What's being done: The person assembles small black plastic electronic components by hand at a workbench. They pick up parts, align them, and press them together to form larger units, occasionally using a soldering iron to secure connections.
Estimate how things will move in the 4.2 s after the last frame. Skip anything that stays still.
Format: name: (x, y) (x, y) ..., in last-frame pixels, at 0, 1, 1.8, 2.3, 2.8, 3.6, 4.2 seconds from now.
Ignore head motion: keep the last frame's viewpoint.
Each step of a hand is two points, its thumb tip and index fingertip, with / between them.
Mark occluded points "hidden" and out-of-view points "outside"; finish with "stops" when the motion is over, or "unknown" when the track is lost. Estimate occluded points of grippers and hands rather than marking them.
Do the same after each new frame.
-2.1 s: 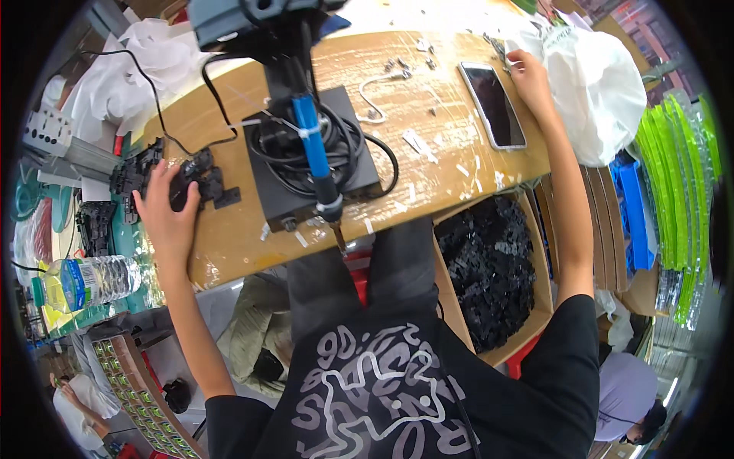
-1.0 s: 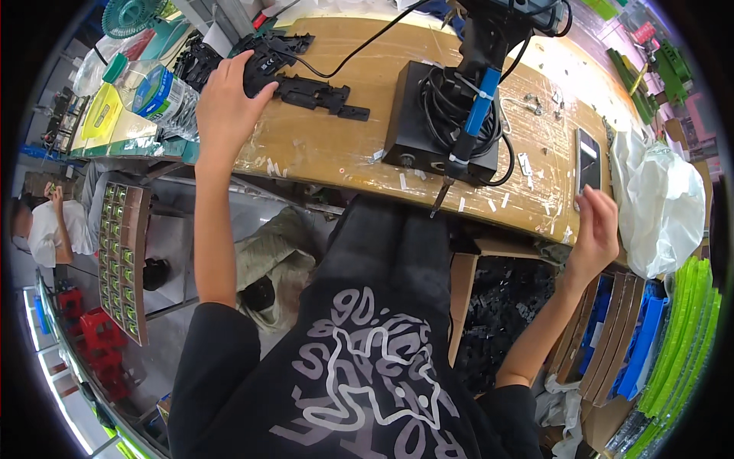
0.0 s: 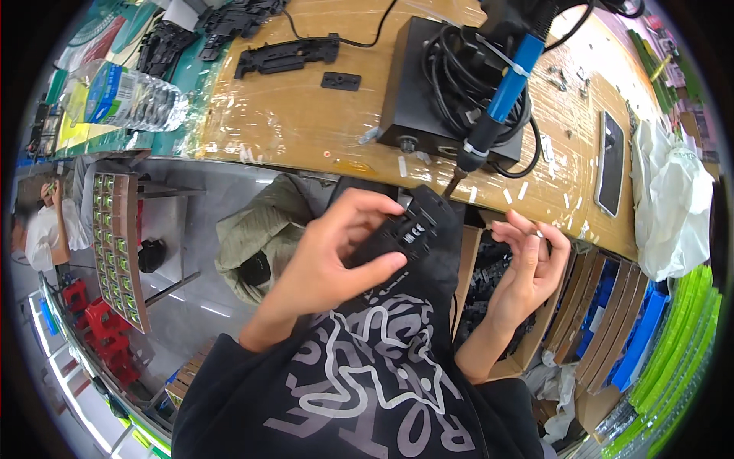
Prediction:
black plastic toy car chassis: (401, 235) (444, 269) (434, 274) (435, 273) (405, 297) (414, 265) (418, 270)
small silver metal contact clip: (538, 234) (496, 254) (470, 257) (465, 258) hidden hidden hidden
left hand: (399, 259)/(395, 211) (432, 292)/(441, 252) (425, 287)/(441, 259) (424, 290)/(441, 262) (433, 267)/(445, 268) (420, 230)/(417, 224) (425, 233)/(424, 225)
right hand: (534, 236)/(541, 224) (494, 254)/(506, 244) (483, 255)/(498, 236) (473, 261)/(475, 246) (454, 263)/(455, 258) (438, 265)/(437, 246) (442, 269)/(441, 248)

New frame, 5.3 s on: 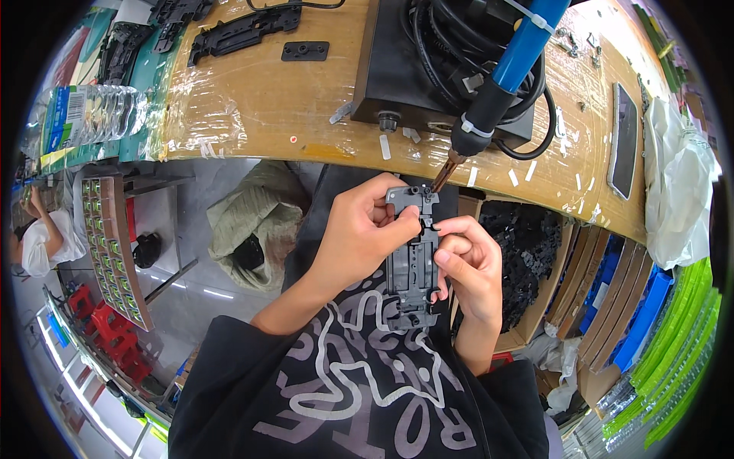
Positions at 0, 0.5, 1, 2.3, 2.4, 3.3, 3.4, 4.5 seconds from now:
black plastic toy car chassis: (244, 32) (244, 32) (244, 32) (191, 108) (185, 139) (439, 272) (440, 272) (433, 279)
small silver metal contact clip: hidden hidden hidden hidden hidden (503, 243) (503, 244) (491, 255)
left hand: (417, 213)/(414, 203) (419, 210)/(417, 195) (334, 228)/(339, 201) (161, 115)/(166, 113) (157, 146)/(177, 135) (416, 295)/(420, 270) (416, 295)/(421, 271) (404, 299)/(422, 276)
right hand: (440, 253)/(438, 231) (440, 248)/(438, 227) (503, 238)/(500, 232) (626, 65)/(621, 53) (626, 63)/(620, 54) (513, 245)/(529, 232) (513, 245)/(529, 232) (497, 257)/(501, 240)

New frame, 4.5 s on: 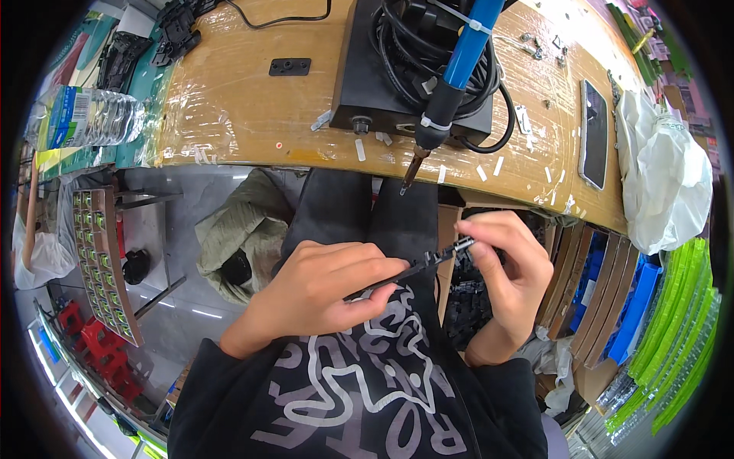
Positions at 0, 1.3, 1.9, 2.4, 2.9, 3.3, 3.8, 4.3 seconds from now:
black plastic toy car chassis: (411, 270) (381, 253) (381, 255) (380, 247) (384, 249) (385, 246) hidden hidden
left hand: (385, 291)/(399, 266) (389, 218)/(387, 209) (390, 219)/(389, 211) (388, 216)/(385, 207) (391, 215)/(390, 200) (394, 211)/(395, 193) (327, 250)/(335, 236) (195, 17)/(167, 6)
right hand: (469, 246)/(471, 228) (396, 272)/(395, 252) (397, 273)/(398, 255) unknown

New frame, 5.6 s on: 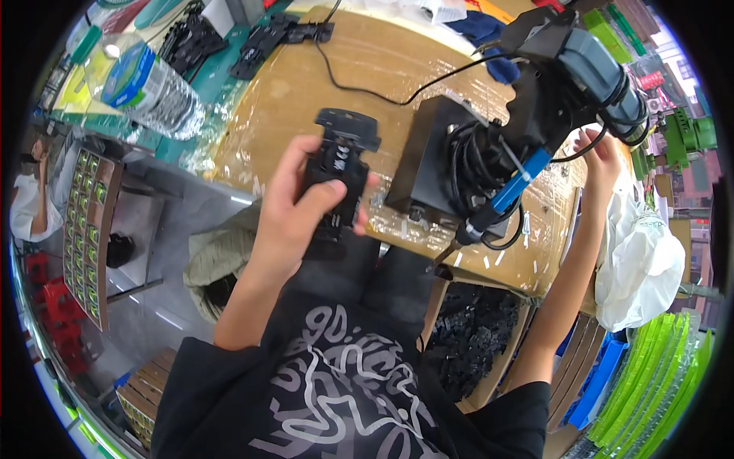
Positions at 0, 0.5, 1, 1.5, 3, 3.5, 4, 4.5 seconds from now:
black plastic toy car chassis: (337, 178) (429, 325) (425, 328) (423, 326) (393, 313) stops
small silver metal contact clip: hidden (469, 319) (458, 318) (453, 314) hidden hidden hidden hidden
left hand: (338, 184)/(340, 145) (416, 344)/(434, 317) (414, 343)/(436, 320) (413, 339)/(432, 318) (404, 283)/(407, 277) (402, 282)/(405, 277) (402, 279)/(404, 274) (401, 278)/(405, 270)
right hand: (585, 136)/(586, 131) (469, 328)/(483, 318) (463, 323)/(473, 314) (457, 317)/(466, 310) (413, 319)/(414, 306) (410, 315)/(410, 303) (411, 311)/(409, 304) (414, 307)/(409, 301)

